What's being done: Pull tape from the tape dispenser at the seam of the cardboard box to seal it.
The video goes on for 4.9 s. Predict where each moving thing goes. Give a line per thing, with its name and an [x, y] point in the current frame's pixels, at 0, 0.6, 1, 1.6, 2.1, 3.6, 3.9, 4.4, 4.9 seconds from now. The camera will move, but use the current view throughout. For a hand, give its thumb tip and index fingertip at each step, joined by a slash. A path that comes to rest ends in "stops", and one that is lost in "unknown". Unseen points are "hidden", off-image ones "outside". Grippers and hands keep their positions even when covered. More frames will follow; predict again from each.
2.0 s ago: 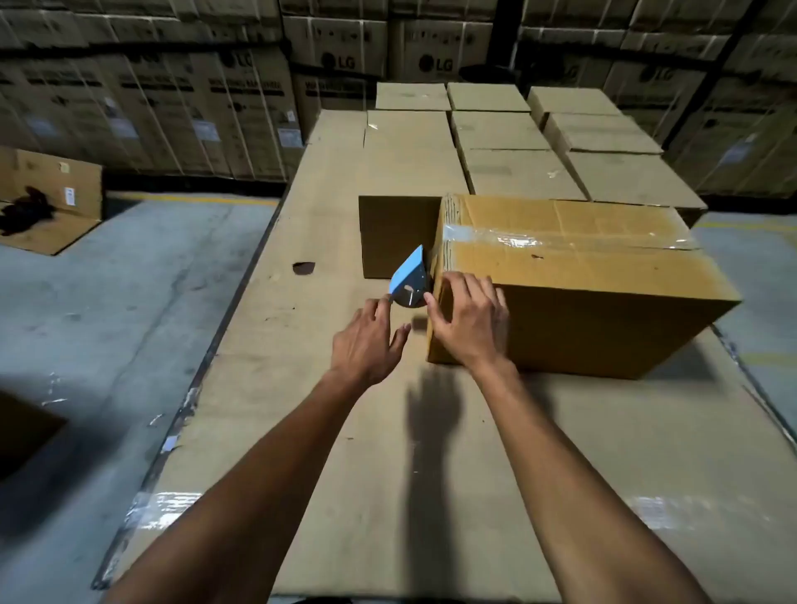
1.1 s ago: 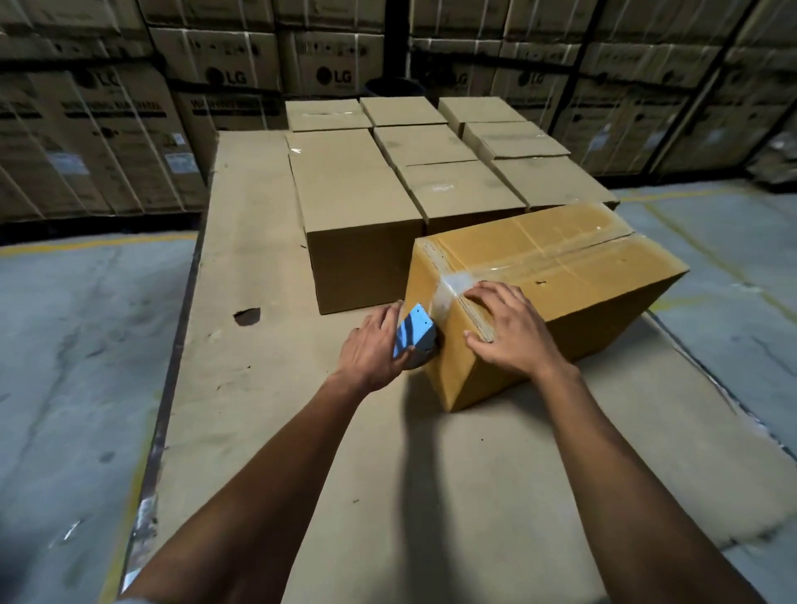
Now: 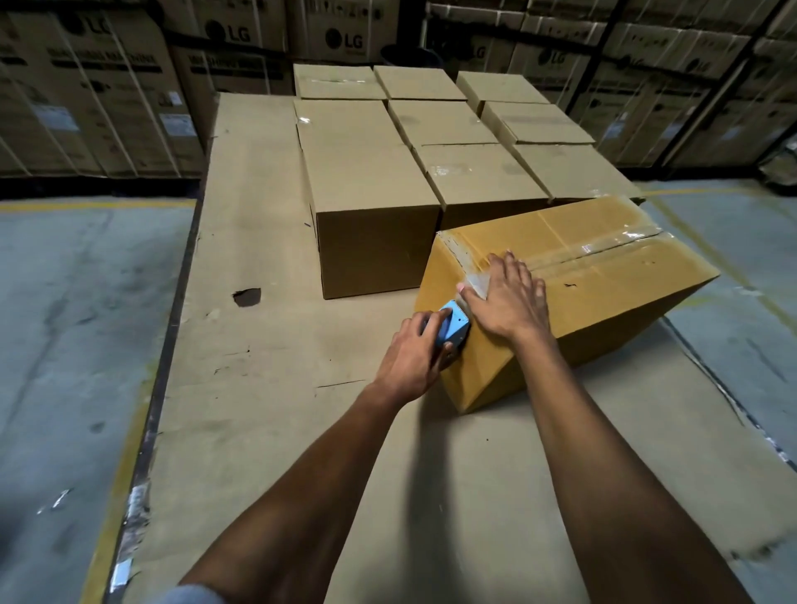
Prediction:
blue and black tape dispenser: [452, 328] [446, 328] [443, 330] [445, 332] [444, 336] [438, 346] [401, 401] [420, 343] [398, 374]
left hand: [453, 342]/[444, 313] [441, 332]/[441, 309] [444, 335]/[444, 305] [445, 346]/[453, 301] [439, 337]/[450, 301] [437, 336]/[448, 320] [407, 395]/[410, 386] [417, 361]/[421, 319] [383, 347]/[390, 350]
right hand: [460, 282]/[497, 250] [460, 287]/[498, 251] [453, 300]/[499, 252] [462, 288]/[500, 252] [464, 288]/[499, 252] [464, 293]/[501, 252] [464, 285]/[496, 251] stops

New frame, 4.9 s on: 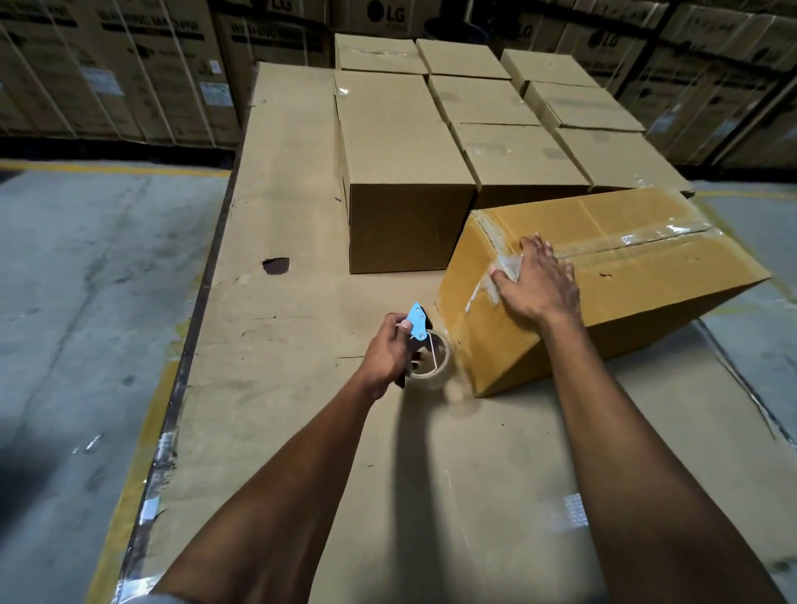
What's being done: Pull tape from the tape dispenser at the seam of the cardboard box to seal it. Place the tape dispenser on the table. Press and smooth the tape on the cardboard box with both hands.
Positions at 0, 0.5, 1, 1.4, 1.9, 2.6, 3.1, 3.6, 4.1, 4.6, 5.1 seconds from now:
blue and black tape dispenser: [422, 347] [425, 321] [411, 323] [403, 319] [407, 316] [383, 339] [376, 344] [358, 344] stops
yellow-brown cardboard box: [592, 280] [606, 283] [606, 283] [606, 283] [606, 283] [590, 273] [598, 273] [610, 277] [620, 281] [632, 283] [639, 282]
left hand: [406, 322]/[414, 326] [418, 292]/[423, 299] [405, 283]/[416, 297] [404, 270]/[415, 288] [410, 338]/[409, 289] [379, 339]/[383, 321] [377, 334]/[378, 302] [511, 295]/[492, 258] [525, 299]/[483, 279] [524, 287]/[491, 263] [528, 288]/[496, 254]
right hand: [493, 267]/[529, 234] [467, 315]/[440, 256] [439, 317]/[421, 281] [434, 321]/[419, 285] [409, 345]/[420, 312] [467, 250]/[467, 217] [495, 234]/[489, 211] [515, 249]/[511, 227] [520, 245]/[522, 226] [523, 272]/[513, 244] [529, 269]/[511, 244]

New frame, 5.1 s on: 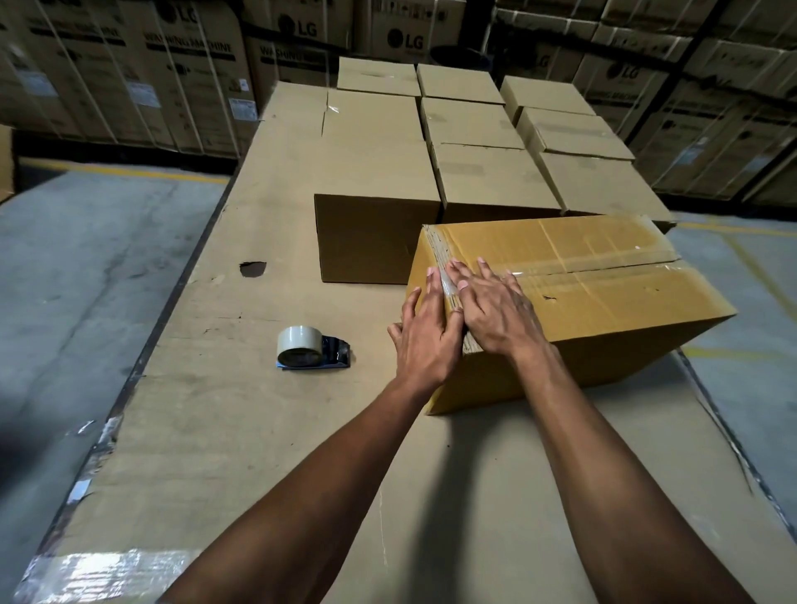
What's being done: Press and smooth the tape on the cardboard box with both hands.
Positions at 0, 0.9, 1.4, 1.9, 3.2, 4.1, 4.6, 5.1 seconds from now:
left hand: [456, 305]/[436, 270] [457, 307]/[427, 284] [452, 277]/[434, 284] [442, 284]/[433, 289] [433, 274]/[426, 282] [428, 283]/[429, 260] [432, 280]/[430, 259] [427, 297]/[428, 274]
right hand: [463, 286]/[454, 261] [467, 284]/[465, 256] [453, 276]/[494, 248] [451, 276]/[487, 251] [457, 264]/[495, 246] [461, 268]/[488, 244] [460, 269]/[482, 243] [459, 270]/[471, 244]

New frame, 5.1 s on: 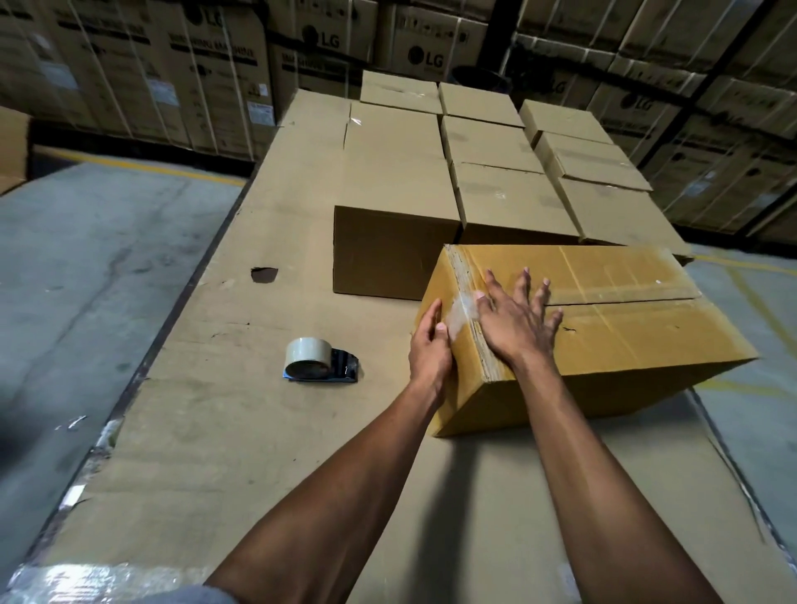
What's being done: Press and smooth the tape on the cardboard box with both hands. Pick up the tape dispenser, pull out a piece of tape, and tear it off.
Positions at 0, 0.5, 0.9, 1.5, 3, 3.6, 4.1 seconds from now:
left hand: [443, 318]/[446, 294] [444, 320]/[442, 301] [449, 320]/[445, 309] [442, 310]/[440, 310] [354, 329]/[368, 305] [321, 370]/[318, 332] [324, 369]/[321, 333]
right hand: [480, 293]/[492, 268] [488, 300]/[493, 273] [488, 302]/[505, 274] [500, 296]/[527, 265] [411, 301]/[405, 284] [356, 380]/[370, 360] [348, 365]/[351, 370]

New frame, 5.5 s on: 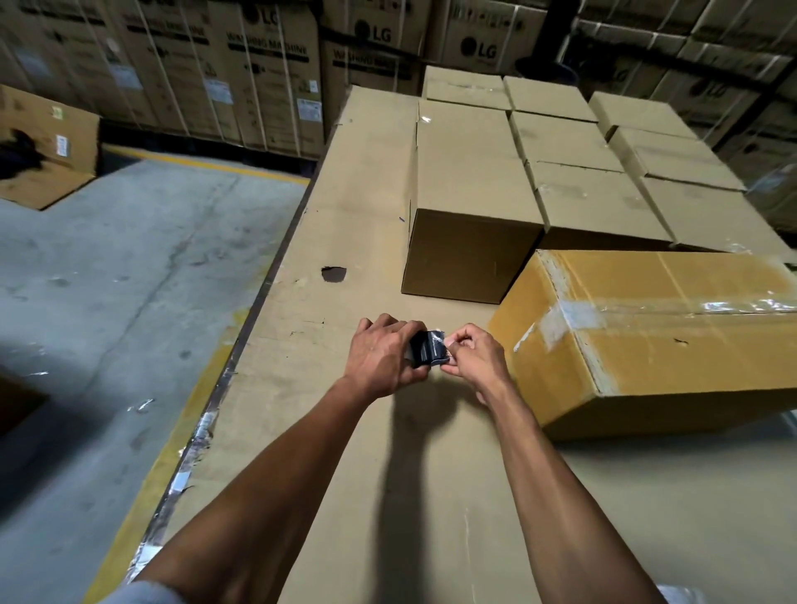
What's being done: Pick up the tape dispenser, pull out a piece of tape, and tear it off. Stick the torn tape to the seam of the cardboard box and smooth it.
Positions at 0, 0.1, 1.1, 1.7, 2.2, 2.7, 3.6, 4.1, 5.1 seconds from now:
blue and black tape dispenser: [421, 347] [421, 348] [424, 338] [418, 347] [416, 351] [420, 354] [426, 371] [419, 379] [419, 379]
piece of clear tape: hidden hidden [452, 334] [454, 344] [445, 352] [447, 353] [476, 364] [610, 352] [544, 273]
left hand: [425, 369]/[418, 333] [425, 368]/[418, 332] [430, 358]/[419, 322] [422, 363]/[420, 325] [413, 365]/[412, 334] [423, 361]/[411, 343] [416, 371]/[421, 350] [605, 380]/[583, 326] [523, 327]/[554, 301]
right hand: [448, 345]/[449, 345] [453, 343]/[453, 345] [469, 329]/[466, 326] [470, 351]/[463, 345] [453, 352]/[455, 346] [455, 367]/[458, 356] [477, 364]/[471, 357] [625, 358]/[618, 311] [565, 341]/[580, 290]

